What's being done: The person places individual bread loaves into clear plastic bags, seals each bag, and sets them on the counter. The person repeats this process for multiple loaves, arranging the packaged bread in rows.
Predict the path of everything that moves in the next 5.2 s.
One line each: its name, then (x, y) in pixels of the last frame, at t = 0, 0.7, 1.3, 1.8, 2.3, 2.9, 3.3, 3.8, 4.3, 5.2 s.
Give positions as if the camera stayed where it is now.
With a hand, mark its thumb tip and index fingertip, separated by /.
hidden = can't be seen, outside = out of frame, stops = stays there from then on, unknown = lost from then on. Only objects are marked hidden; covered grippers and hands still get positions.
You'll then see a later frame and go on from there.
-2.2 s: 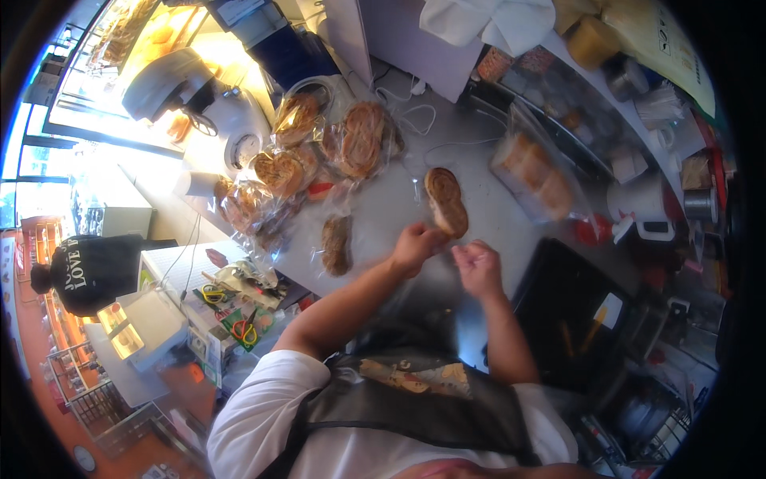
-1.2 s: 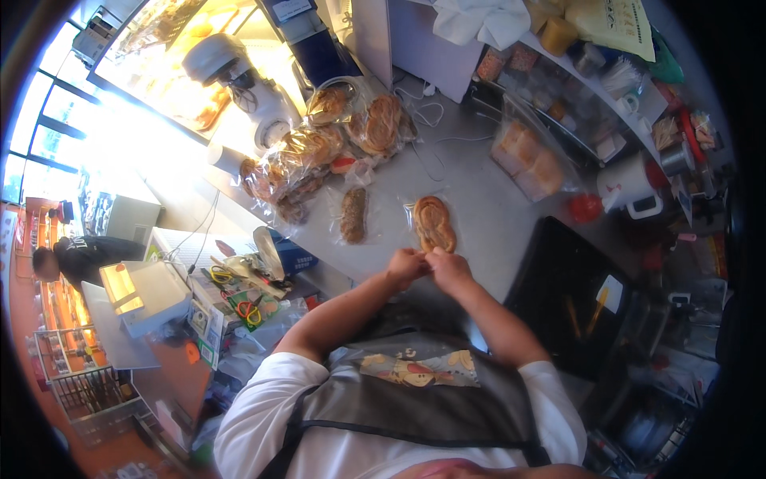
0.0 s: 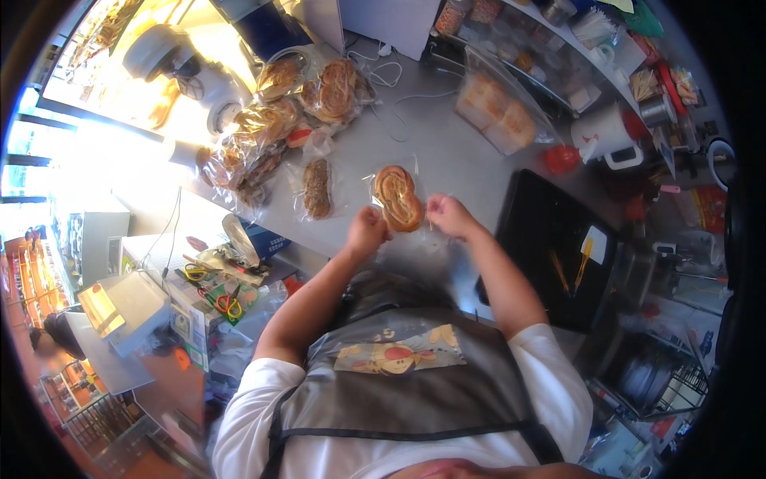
bagged palmier pastry: (397, 199) (388, 178) stops
thin clear plastic seal strip: (432, 220) (437, 207) (419, 206) (453, 211) (416, 286) (489, 354) (594, 354) hidden hidden hidden
left hand: (383, 222)/(378, 216) (358, 183)/(363, 174) (360, 206)/(360, 217) (355, 214)/(349, 205) (392, 277)/(415, 283) (432, 350)/(439, 350) (537, 350)/(538, 346) (547, 349)/(549, 351) (550, 350)/(551, 350) (419, 386)/(413, 382)
right hand: (429, 214)/(430, 211) (432, 183)/(423, 172) (415, 202)/(419, 207) (446, 190)/(443, 199) (414, 283)/(403, 291) (490, 349)/(482, 355) (599, 341)/(596, 344) (583, 302)/(579, 302) (571, 302)/(567, 301) (590, 304)/(600, 301)

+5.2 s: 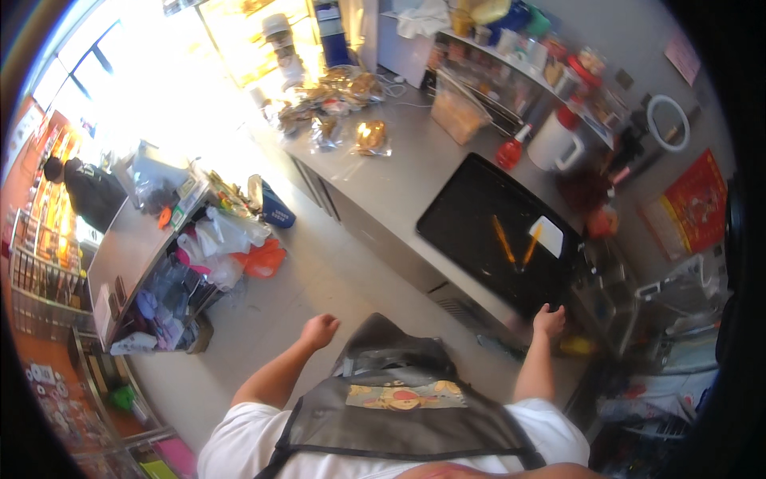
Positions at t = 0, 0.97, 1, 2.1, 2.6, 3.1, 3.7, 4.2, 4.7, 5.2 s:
bagged palmier pastry: (371, 137) (371, 137) (371, 137) (363, 112) (290, 123) (279, 130) (282, 138) (276, 135) (264, 135) (269, 133)
bagged palmier pastry: (366, 86) (366, 86) (366, 86) (366, 86) (366, 86) (366, 86) (359, 85) (285, 131) (270, 127) (276, 128)
bagged palmier pastry: (333, 76) (333, 76) (333, 76) (333, 76) (333, 76) (333, 76) (333, 76) (333, 76) (331, 78) (272, 90)
left hand: (339, 324)/(335, 324) (287, 361)/(291, 365) (283, 360)/(287, 363) (278, 171)/(282, 176) (280, 107)/(298, 100) (264, 114)/(281, 107) (259, 117)/(285, 119) (258, 122)/(278, 117) (251, 120)/(272, 118) (254, 123)/(270, 115)
right hand: (548, 306)/(561, 307) (381, 172)/(387, 172) (385, 169)/(391, 170) (381, 106)/(377, 109) (319, 115)/(319, 116) (373, 105)/(383, 110) (365, 84)/(363, 86) (308, 105)/(309, 108) (344, 82)/(343, 86) (303, 85)/(304, 86)

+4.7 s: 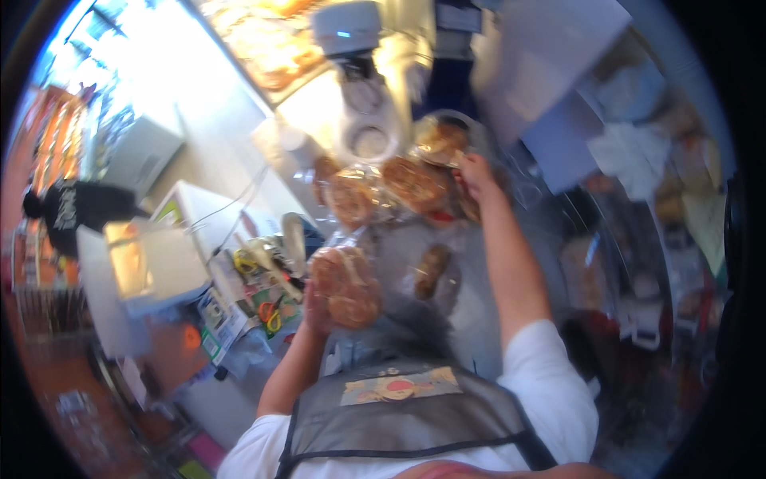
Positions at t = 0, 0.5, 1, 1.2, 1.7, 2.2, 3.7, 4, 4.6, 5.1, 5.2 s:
bagged palmier pastry: (440, 143) (363, 260) (335, 317) (327, 323) (313, 311) hidden hidden hidden hidden hidden hidden
bagged palmier pastry: (414, 184) (414, 184) (414, 184) (414, 184) (410, 182) (331, 296) hidden hidden (282, 467) (289, 471) (288, 463)
left hand: (313, 279)/(349, 261) (319, 279)/(346, 262) (305, 298)/(336, 282) (291, 308)/(325, 288) (282, 291)/(309, 272) (309, 273)/(334, 259) unknown
right hand: (459, 155)/(456, 160) (430, 261)/(432, 264) (396, 287)/(399, 287) (443, 199)/(450, 195) (432, 190)/(434, 197) (371, 312)/(374, 308) (447, 185)/(449, 185) (454, 170)/(456, 170) (286, 456)/(264, 448) (290, 469)/(261, 456) (295, 460)/(266, 441)

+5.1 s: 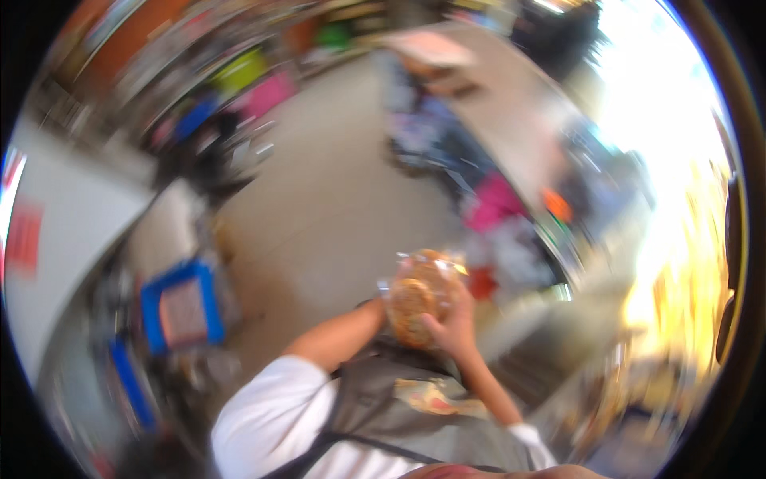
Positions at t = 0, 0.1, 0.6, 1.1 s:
bagged palmier pastry: (414, 310) (439, 318) (547, 423) (604, 427)
left hand: (411, 257)/(445, 264) (443, 268)/(471, 282) (572, 398)/(566, 410) (624, 406)/(611, 425)
right hand: (425, 317)/(454, 281) (447, 331)/(483, 301) (544, 433)/(559, 435) (607, 438)/(604, 447)

